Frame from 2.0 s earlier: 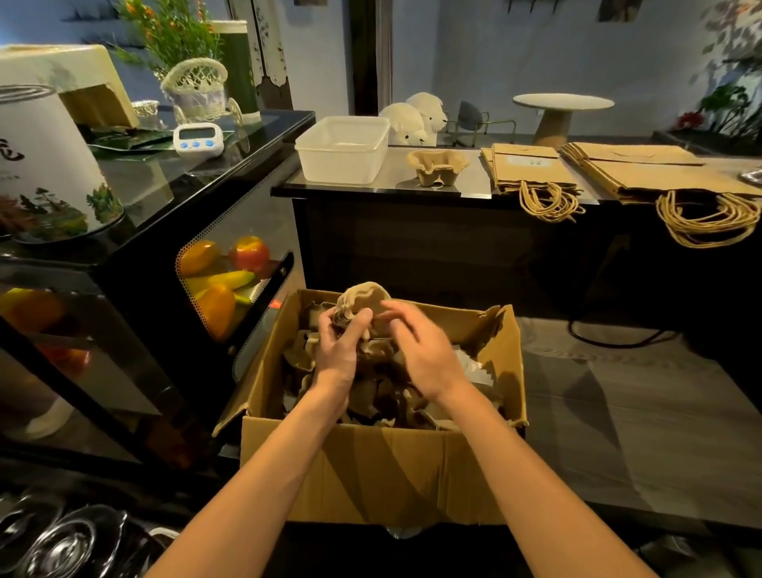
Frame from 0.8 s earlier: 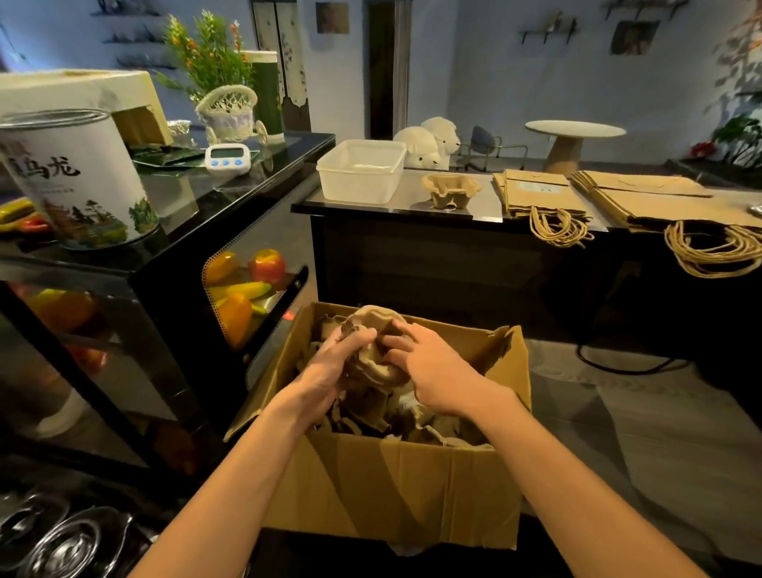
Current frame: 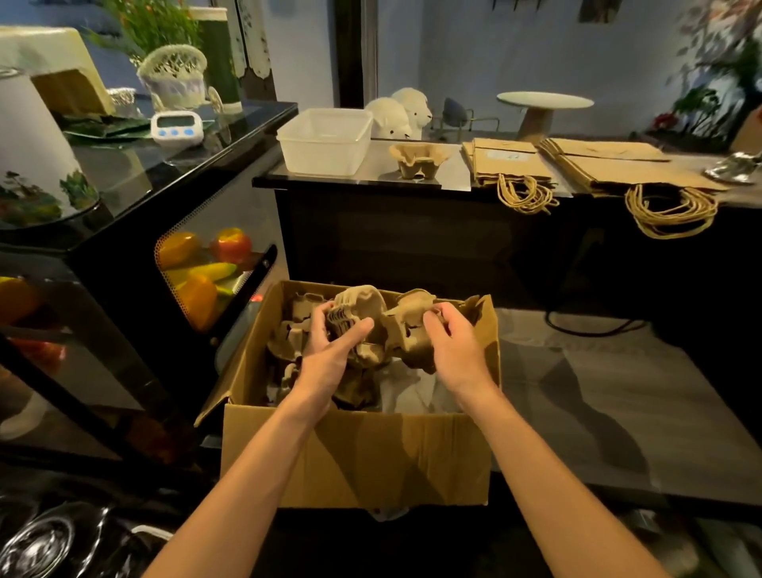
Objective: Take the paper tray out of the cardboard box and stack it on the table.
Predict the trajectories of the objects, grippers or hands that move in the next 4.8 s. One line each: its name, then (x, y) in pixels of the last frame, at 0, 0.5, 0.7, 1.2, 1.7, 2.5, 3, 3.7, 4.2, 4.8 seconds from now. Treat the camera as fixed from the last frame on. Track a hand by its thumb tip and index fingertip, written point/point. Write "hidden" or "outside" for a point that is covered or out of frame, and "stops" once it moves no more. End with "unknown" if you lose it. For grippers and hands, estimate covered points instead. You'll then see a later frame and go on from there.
stack of brown paper trays: (357, 324) (351, 310) (350, 310) (338, 316) (347, 308) (307, 312) (294, 319) (302, 312) (303, 309) (298, 318)
brown paper tray: (413, 328) (424, 316) (423, 313) (396, 311) (394, 313) hidden hidden hidden hidden hidden
brown paper tray: hidden hidden hidden hidden hidden (355, 356) (351, 350) (361, 300) (334, 302) hidden
left hand: (370, 320)/(337, 297) (369, 319)/(334, 295) (353, 304)/(329, 293) (350, 309)/(321, 301) (370, 319)/(333, 290) (326, 316)/(282, 292) (297, 314)/(264, 303) (326, 323)/(286, 303) (342, 333)/(273, 291) (307, 309)/(265, 305)
right hand: (427, 309)/(411, 310) (376, 302)/(372, 299) (373, 307)/(372, 301) (362, 357)/(354, 305) (408, 278)/(410, 272) (367, 295)/(350, 297) (353, 345)/(358, 331) (394, 298)/(376, 303) (357, 322)/(340, 338) (307, 399)/(320, 381)

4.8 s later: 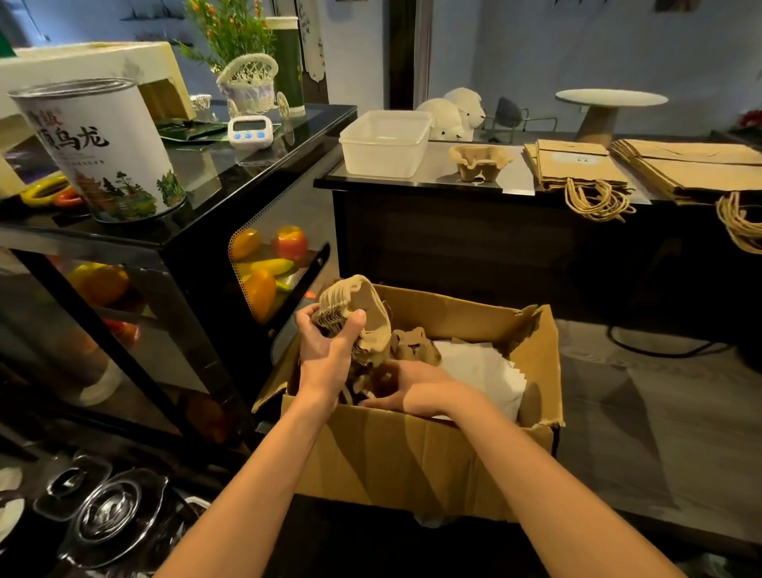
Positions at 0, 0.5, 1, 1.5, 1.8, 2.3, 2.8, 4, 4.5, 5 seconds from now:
stack of brown paper trays: (355, 317) (377, 321) (397, 318) (361, 322) (362, 324) (353, 319) (358, 304) (360, 323) (355, 321) (366, 327)
brown paper tray: (379, 381) (442, 333) (417, 310) hidden hidden hidden hidden hidden hidden hidden
brown paper tray: hidden hidden hidden (405, 348) (400, 355) (416, 302) (379, 294) hidden hidden hidden
brown paper tray: hidden hidden hidden hidden hidden (414, 353) hidden (406, 355) (415, 320) (408, 309)
left hand: (365, 309)/(324, 302) (388, 310)/(351, 302) (414, 318)/(379, 302) (372, 308)/(333, 303) (375, 307)/(333, 304) (367, 304)/(325, 304) (386, 324)/(331, 297) (378, 315)/(334, 306) (375, 315)/(330, 306) (370, 309)/(355, 302)
right hand: (360, 397)/(371, 380) (461, 309)/(454, 303) (421, 313)/(398, 308) (416, 350)/(418, 344) (397, 376)/(395, 310) (434, 295)/(429, 319) (393, 309)/(392, 307) (406, 383)/(411, 328) (434, 296)/(434, 308) (428, 276)/(413, 271)

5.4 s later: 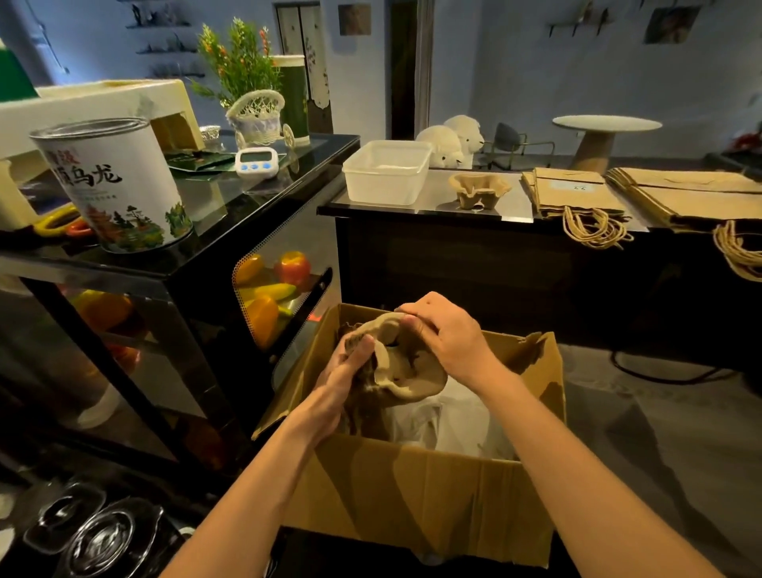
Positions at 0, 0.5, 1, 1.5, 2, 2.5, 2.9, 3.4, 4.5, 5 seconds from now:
stack of brown paper trays: (393, 359) (430, 335) (444, 372) (442, 384) (452, 380) (452, 389) (453, 373) (453, 378) (461, 374) (454, 365)
brown paper tray: hidden hidden (364, 414) (361, 414) (380, 375) (447, 379) hidden hidden hidden hidden
brown paper tray: hidden hidden (380, 384) (380, 384) (380, 384) (380, 384) (382, 385) (395, 360) (469, 341) (463, 351)
left hand: (376, 336)/(377, 326) (409, 310)/(425, 322) (354, 408)/(371, 397) (355, 400)/(354, 389) (383, 347)/(387, 337) (445, 346)/(448, 335) (393, 339)/(390, 331) (389, 357)/(379, 341) (428, 327)/(433, 320) (444, 346)/(424, 317)
right hand: (406, 317)/(394, 310) (462, 317)/(431, 329) (453, 349)/(463, 363) (451, 355)/(464, 365) (457, 344)/(470, 359) (472, 337)/(455, 365) (458, 355)/(471, 365) (458, 355)/(480, 359) (490, 332)/(483, 346) (459, 345)/(472, 353)

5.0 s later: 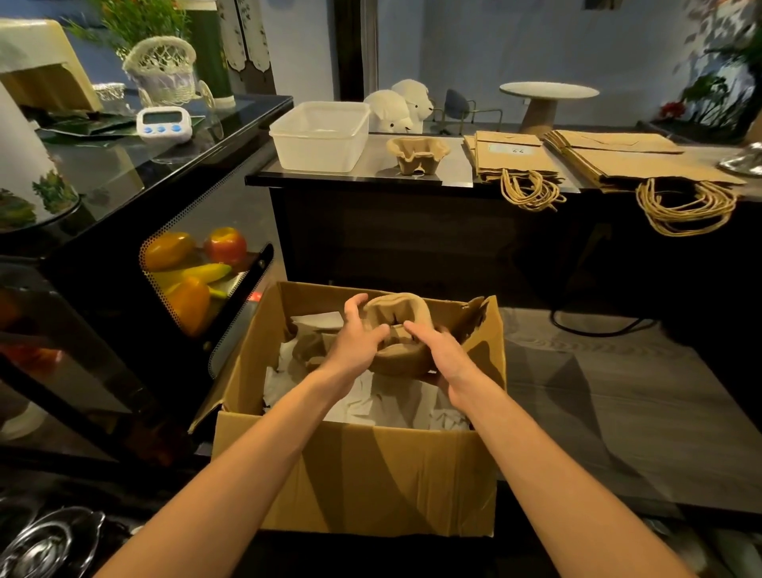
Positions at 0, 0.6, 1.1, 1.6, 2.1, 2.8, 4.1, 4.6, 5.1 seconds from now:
stack of brown paper trays: (399, 336) (406, 334) (411, 344) (410, 344) (402, 347) (397, 328) (388, 314) stops
brown paper tray: (312, 347) (332, 318) (390, 304) (393, 305) (390, 317) (394, 314) hidden hidden hidden
left hand: (388, 318)/(366, 290) (339, 327)/(336, 329) (379, 341)/(384, 335) (402, 342)/(385, 314) (393, 343)/(382, 304) (402, 337)/(381, 290) (355, 289)/(366, 311) (350, 291)/(368, 318) (348, 292)/(368, 314)
right hand: (401, 316)/(418, 323) (412, 321)/(434, 321) (419, 321)/(433, 322) (422, 317)/(430, 324) (423, 303)/(419, 319) (410, 317)/(417, 315) (408, 297)/(417, 290) stops

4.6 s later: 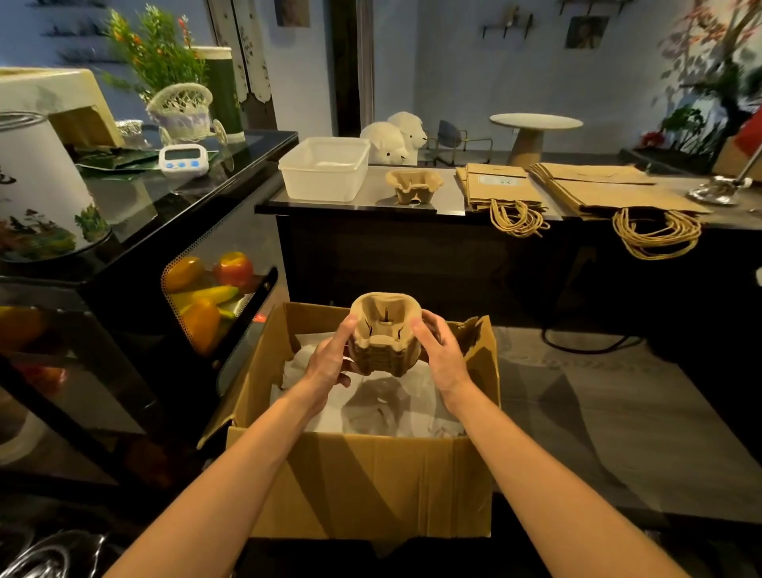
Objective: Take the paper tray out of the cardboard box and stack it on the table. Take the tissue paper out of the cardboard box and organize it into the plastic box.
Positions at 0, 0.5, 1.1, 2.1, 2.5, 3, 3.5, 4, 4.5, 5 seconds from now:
stack of brown paper trays: (385, 333) (384, 333) (391, 281) (417, 156) (417, 168) (413, 172) (416, 169) stops
left hand: (354, 311)/(370, 336) (352, 312)/(370, 333) (366, 241)/(389, 267) (391, 106)/(403, 134) (396, 120)/(402, 150) (390, 133)/(393, 149) (396, 133)/(387, 157) (368, 237)/(377, 243) (350, 355)/(351, 365) (367, 379)/(358, 369)
right hand: (410, 318)/(413, 311) (410, 318)/(412, 311) (426, 257)/(419, 257) (454, 105)/(442, 125) (447, 127)/(440, 144) (445, 132)/(436, 150) (448, 127)/(447, 145) (418, 236)/(416, 230) (395, 361)/(392, 357) (389, 387)/(394, 365)

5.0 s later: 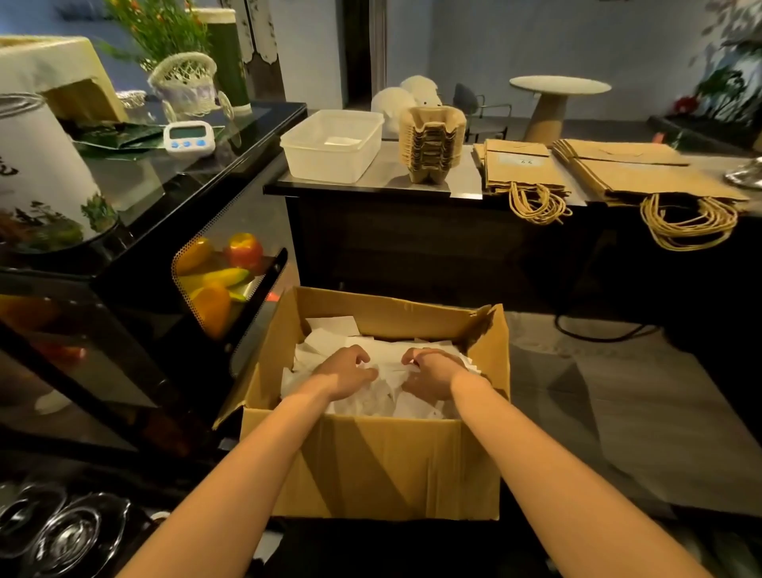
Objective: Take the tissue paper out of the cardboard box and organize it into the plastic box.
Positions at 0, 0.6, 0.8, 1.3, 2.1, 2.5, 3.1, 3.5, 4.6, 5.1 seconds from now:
bunch of white tissue paper: (388, 367) (393, 351) (397, 348) (385, 322) (385, 297) (370, 278) (361, 277) (361, 278) (351, 271) (349, 284)
left hand: (377, 366)/(368, 355) (397, 380)/(373, 330) (378, 349)/(375, 344) (377, 363)/(372, 353) (387, 317)/(395, 333) (359, 311)/(367, 320) (368, 322)/(376, 320) (355, 325)/(370, 314) (325, 293)/(356, 312) (352, 315)/(375, 328)
right hand: (399, 374)/(404, 352) (402, 338)/(397, 342) (396, 338)/(398, 337) (380, 360)/(394, 335) (390, 341)/(393, 336) (394, 317)/(396, 313) (384, 306)/(384, 306) (375, 304)/(372, 312) (358, 312)/(365, 299) (368, 310)/(371, 302)

